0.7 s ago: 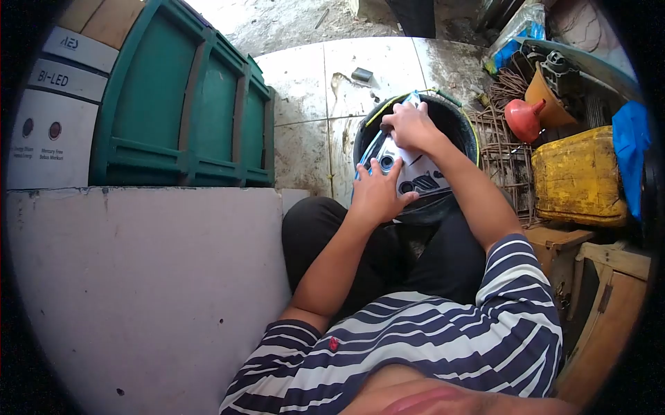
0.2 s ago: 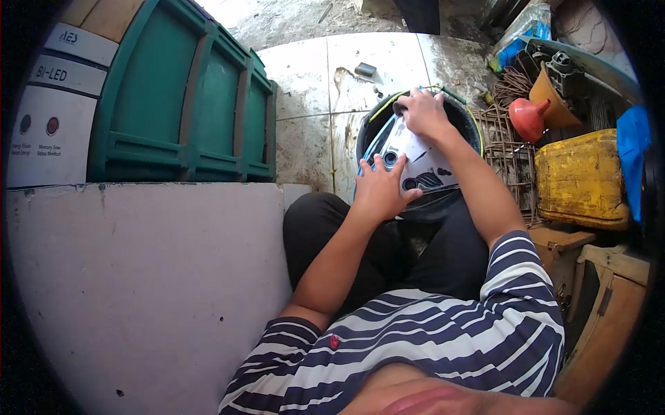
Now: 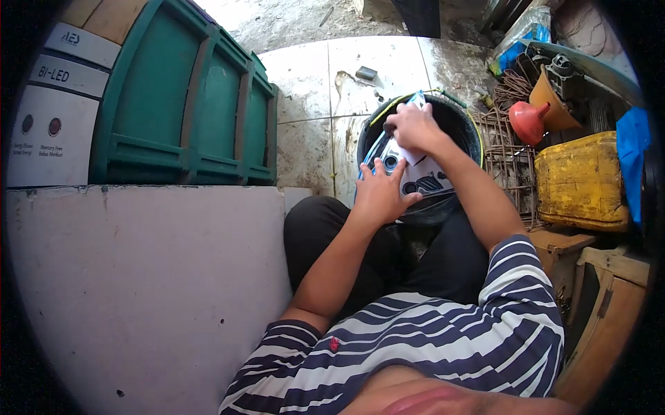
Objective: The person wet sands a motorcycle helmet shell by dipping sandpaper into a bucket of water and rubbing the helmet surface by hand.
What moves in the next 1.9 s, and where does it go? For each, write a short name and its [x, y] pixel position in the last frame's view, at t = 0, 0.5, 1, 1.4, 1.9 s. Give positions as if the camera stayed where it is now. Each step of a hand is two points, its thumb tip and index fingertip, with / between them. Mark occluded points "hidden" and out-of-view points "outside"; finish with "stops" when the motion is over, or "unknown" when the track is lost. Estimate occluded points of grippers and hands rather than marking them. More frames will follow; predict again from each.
right hand: [398, 132]/[391, 127] [404, 120]/[398, 112] [395, 135]/[391, 130] stops

